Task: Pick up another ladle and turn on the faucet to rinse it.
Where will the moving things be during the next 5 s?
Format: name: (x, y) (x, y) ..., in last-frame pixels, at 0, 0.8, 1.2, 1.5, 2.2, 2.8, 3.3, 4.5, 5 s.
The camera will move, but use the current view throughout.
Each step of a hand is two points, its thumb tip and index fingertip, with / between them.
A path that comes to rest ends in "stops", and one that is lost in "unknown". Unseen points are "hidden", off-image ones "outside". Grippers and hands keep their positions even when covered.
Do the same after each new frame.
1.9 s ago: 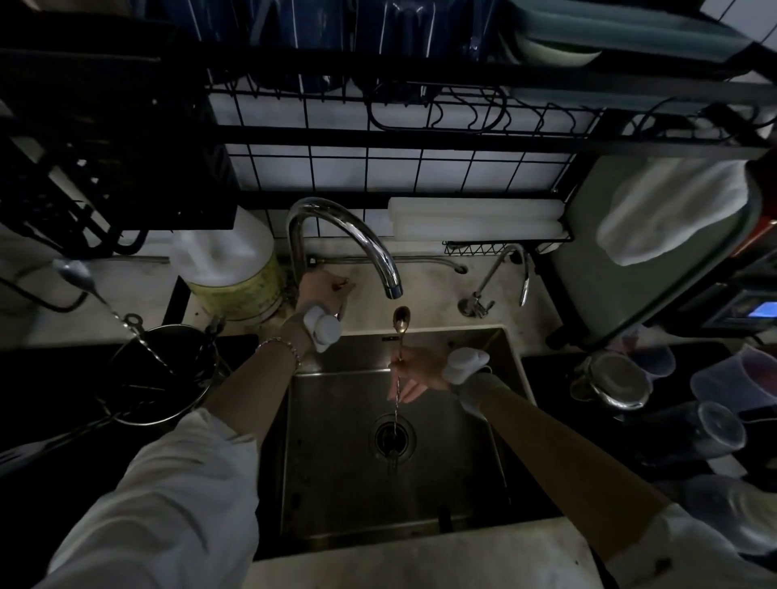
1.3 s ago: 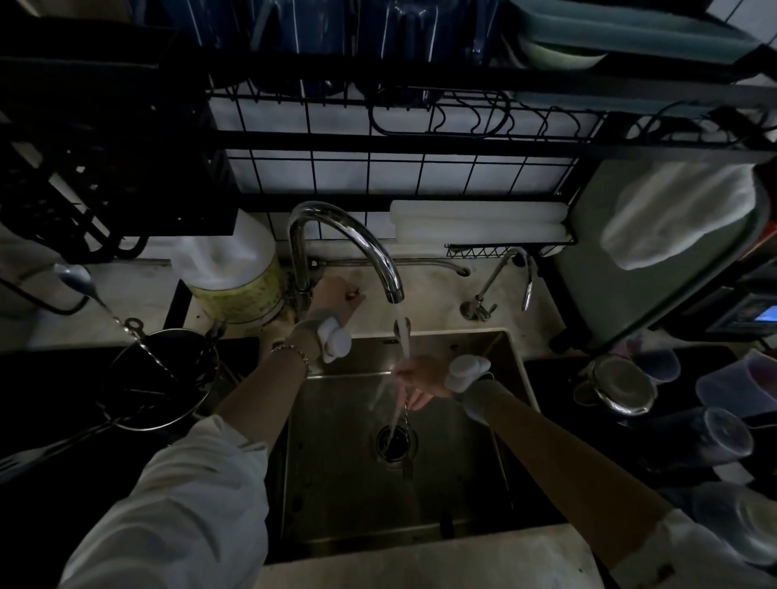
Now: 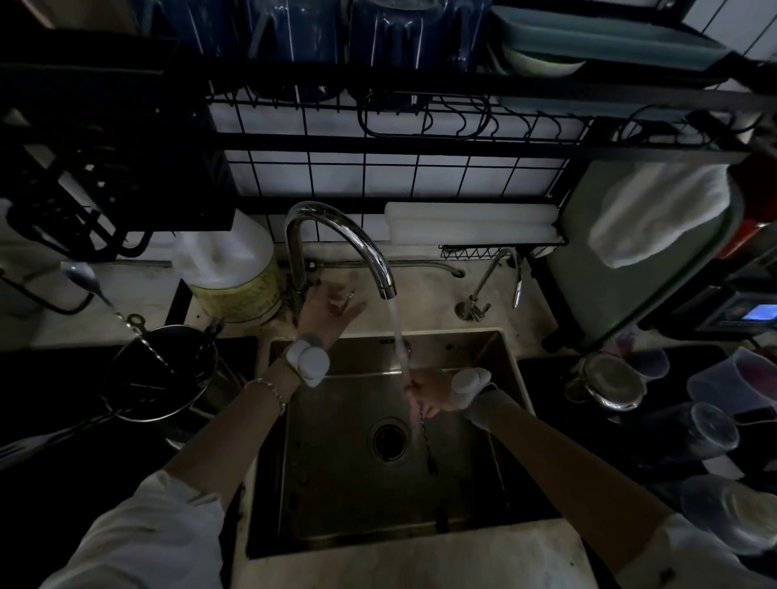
long twisted metal bar spoon (ladle) with fork end: (415, 398) (415, 395) (412, 392) (412, 392) (407, 391) (410, 361) (408, 342) (419, 306) (416, 301)
left hand: (363, 306)/(345, 295) (405, 365)/(403, 355) (420, 354)/(402, 348) (414, 343)/(412, 342) (413, 342)/(414, 342) (384, 355)/(384, 350) (403, 382)/(404, 376) (410, 386)/(411, 382) (413, 359)/(411, 357)
right hand: (410, 386)/(409, 390) (403, 382)/(405, 388) (398, 379)/(404, 389) (398, 380)/(403, 385) (400, 373)/(400, 383) (405, 341)/(406, 349) (409, 321)/(403, 332) (416, 307)/(409, 308) (412, 298)/(405, 299)

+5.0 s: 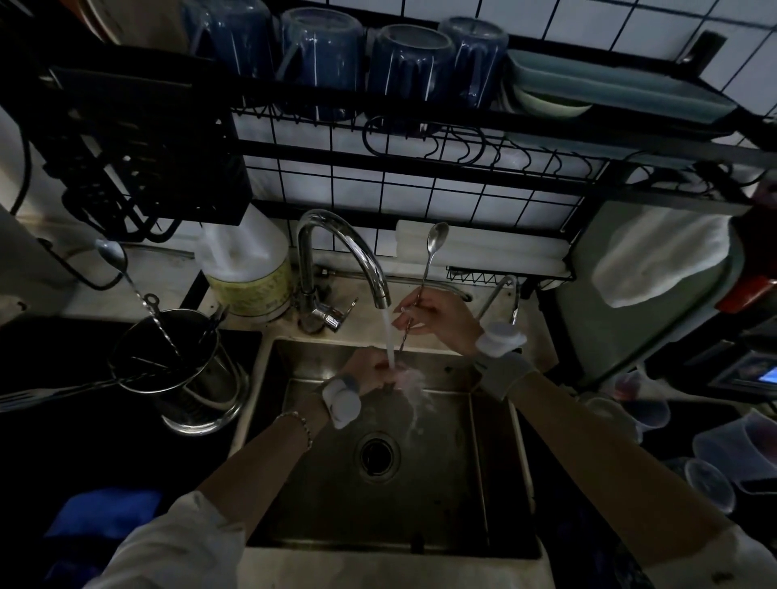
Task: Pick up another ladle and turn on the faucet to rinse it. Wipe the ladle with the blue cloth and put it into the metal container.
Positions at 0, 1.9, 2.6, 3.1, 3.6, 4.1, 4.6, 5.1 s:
long twisted metal bar spoon (ladle) with fork end: (413, 316) (386, 386) (389, 385) (400, 389) (372, 403) (321, 406) (137, 496) outside
blue cloth: (101, 522) (101, 522) (101, 522) (101, 522) (101, 522) (101, 522) (101, 522) (91, 537)
chrome faucet lever handle: (347, 311) hidden (328, 306) (341, 308) stops
left hand: (404, 373)/(403, 371) (353, 317)/(355, 314) (363, 315)/(358, 295) (348, 341)/(350, 317) (364, 387)/(372, 371) (313, 418)/(318, 400) (128, 488)/(151, 482) outside
right hand: (407, 312)/(401, 312) (387, 340)/(383, 353) (387, 342)/(383, 349) (397, 356)/(392, 364) (388, 355)/(377, 364) (341, 393)/(336, 368) (186, 479)/(186, 463) (115, 532)/(135, 473)

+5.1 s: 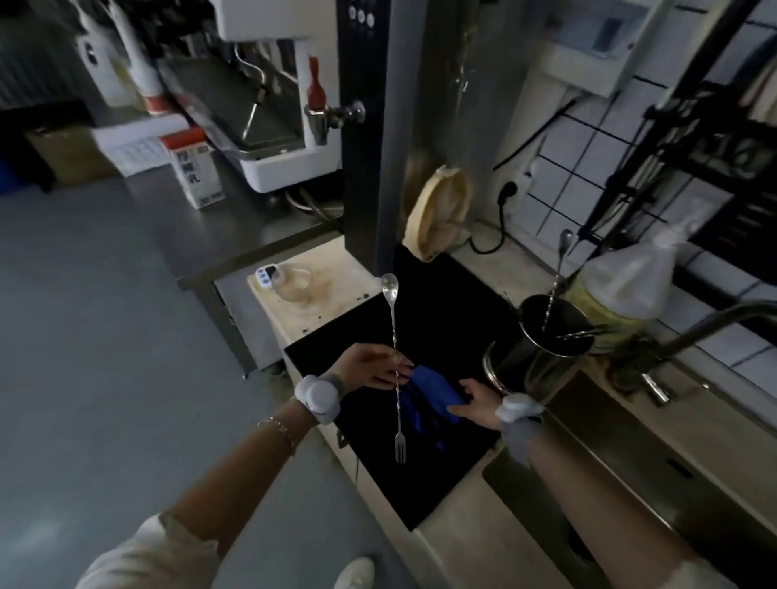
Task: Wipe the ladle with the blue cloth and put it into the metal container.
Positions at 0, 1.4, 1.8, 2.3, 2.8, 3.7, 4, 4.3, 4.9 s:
long twisted metal bar spoon (ladle) with fork end: (396, 368) (521, 432) (576, 448) (601, 450) (657, 472) (647, 349) (611, 315) (585, 249) (580, 239)
blue cloth: (431, 398) (548, 388) (631, 390) (644, 406) (670, 429) (645, 456) (619, 431) (592, 448) (594, 438)
left hand: (397, 361)/(409, 366) (514, 415)/(525, 418) (587, 443)/(588, 451) (610, 431)/(621, 434) (629, 362)/(642, 366) (667, 310)/(666, 310) (627, 298)/(620, 308) (598, 238)/(597, 250) (590, 231)/(591, 243)
right hand: (447, 408)/(461, 382) (541, 366)/(535, 356) (640, 370)/(634, 354) (645, 387)/(631, 381) (655, 394)/(653, 386) (629, 427)/(625, 415) (603, 408)/(601, 396) (581, 422)/(573, 411) (587, 410)/(576, 412)

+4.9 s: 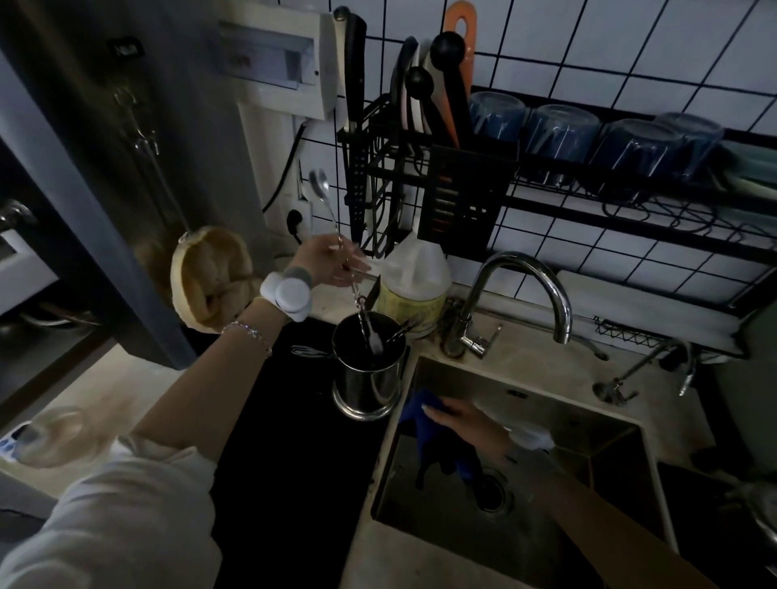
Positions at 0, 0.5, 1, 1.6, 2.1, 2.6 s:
long twisted metal bar spoon (ladle) with fork end: (347, 261) (352, 312) stops
blue cloth: (435, 434) (412, 417) (336, 439) (280, 455) (304, 474) (296, 480)
left hand: (353, 249)/(359, 260) (350, 302)/(339, 320) (228, 328)/(225, 327) (255, 440)/(241, 443) (271, 457)/(257, 455) (281, 439)/(281, 430)
right hand: (423, 408)/(417, 413) (395, 417)/(381, 397) (354, 419)/(349, 421) (300, 438)/(285, 445) (343, 477)/(352, 456) (307, 491)/(330, 448)

